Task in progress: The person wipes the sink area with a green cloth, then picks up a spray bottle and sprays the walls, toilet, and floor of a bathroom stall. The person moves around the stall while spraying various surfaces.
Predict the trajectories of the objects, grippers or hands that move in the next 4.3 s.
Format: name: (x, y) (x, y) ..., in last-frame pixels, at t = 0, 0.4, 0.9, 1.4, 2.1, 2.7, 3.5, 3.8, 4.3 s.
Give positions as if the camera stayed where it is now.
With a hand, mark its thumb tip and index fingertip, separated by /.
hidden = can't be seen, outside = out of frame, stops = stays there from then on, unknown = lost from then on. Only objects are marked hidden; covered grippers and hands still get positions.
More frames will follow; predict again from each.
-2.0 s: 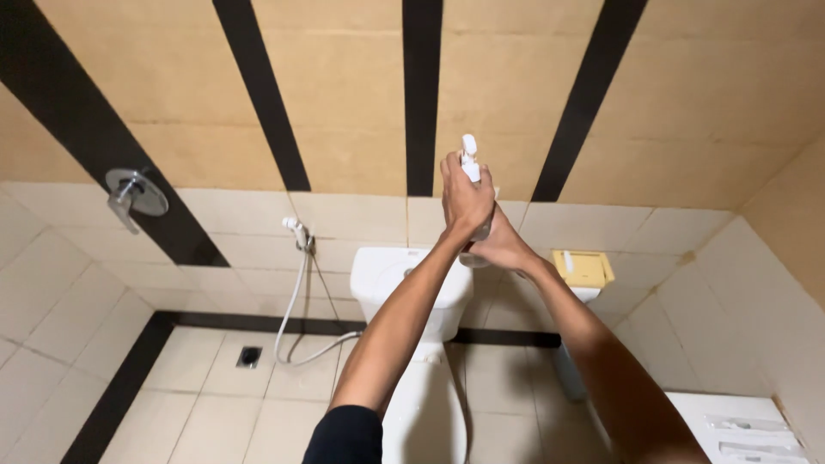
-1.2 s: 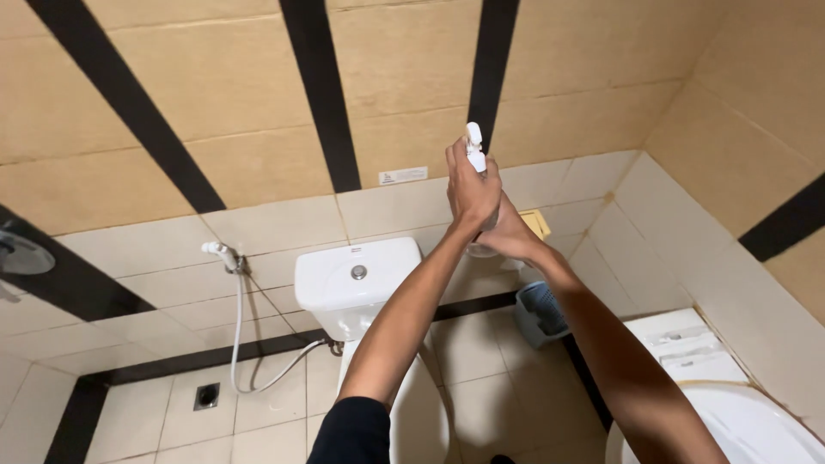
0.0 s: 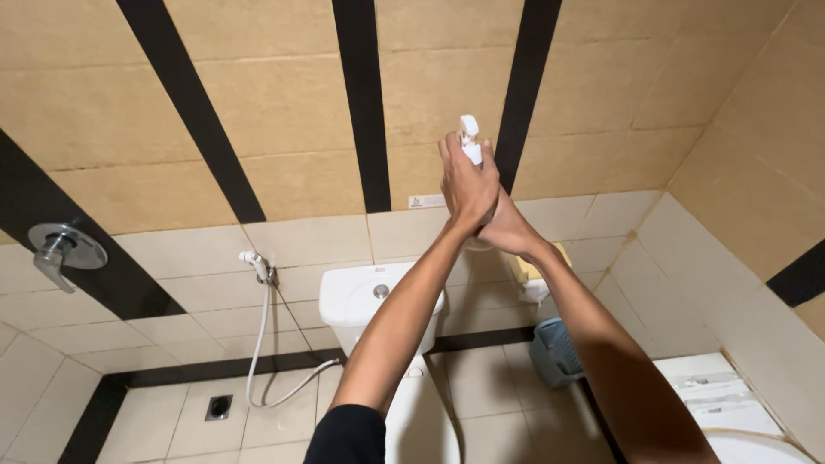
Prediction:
clear spray bottle with white trigger: (477, 184) (466, 247) (456, 281) (430, 293) (493, 291) (475, 295) (453, 313) (469, 332) (507, 337)
left hand: (487, 142)/(465, 136) (474, 214)/(453, 200) (462, 249)/(446, 244) (434, 261)/(418, 259) (503, 261)/(487, 247) (482, 263)/(467, 251) (459, 281)/(443, 271) (477, 299)/(463, 289) (518, 305)/(505, 291)
right hand: (459, 229)/(474, 167) (454, 288)/(469, 232) (441, 315)/(449, 268) (419, 331)/(427, 277) (472, 324)/(484, 285) (465, 323)/(480, 281) (438, 354)/(453, 305) (455, 370)/(475, 320) (487, 371)/(510, 326)

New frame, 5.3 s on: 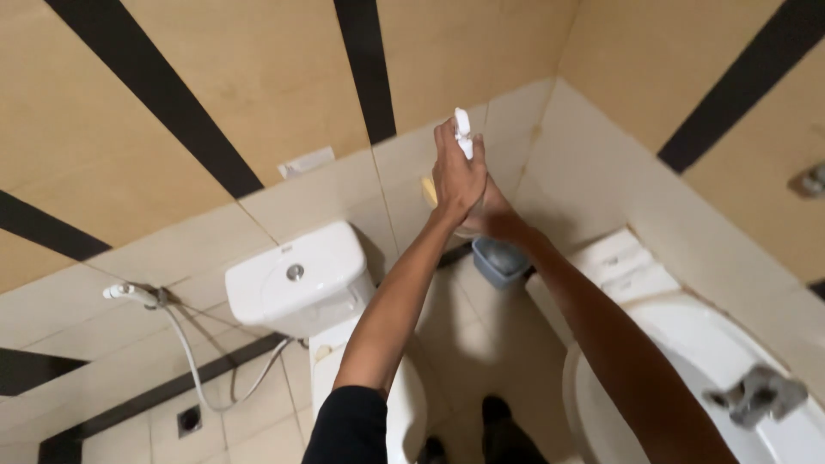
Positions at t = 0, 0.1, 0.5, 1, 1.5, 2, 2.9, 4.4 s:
clear spray bottle with white trigger: (469, 174) (476, 144) (468, 106) (449, 69) outside outside outside (552, 3)
left hand: (477, 138)/(457, 116) (489, 104)/(467, 83) (479, 57)/(462, 48) (459, 16)/outside outside outside outside outside
right hand: (451, 210)/(467, 158) (454, 193)/(471, 122) (450, 159)/(458, 96) (435, 130)/(451, 46) (397, 6)/outside outside (427, 62)/outside (518, 60)/outside

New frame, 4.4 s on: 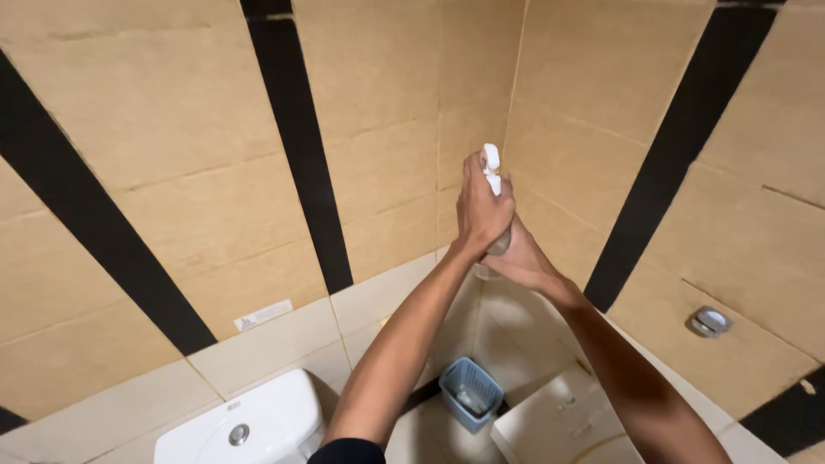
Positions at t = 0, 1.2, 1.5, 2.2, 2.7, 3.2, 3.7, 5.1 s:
clear spray bottle with white trigger: (494, 214) (486, 294) (479, 321) (471, 370) (464, 384) (519, 430) outside outside
left hand: (505, 177)/(485, 151) (496, 255)/(482, 249) (486, 288)/(474, 281) (476, 334)/(465, 326) (472, 350)/(460, 330) (537, 422)/(516, 360) outside outside
right hand: (473, 255)/(488, 198) (471, 334)/(485, 285) (465, 362)/(477, 311) (461, 410)/(472, 357) (448, 427)/(465, 375) (495, 452)/(518, 418) outside outside

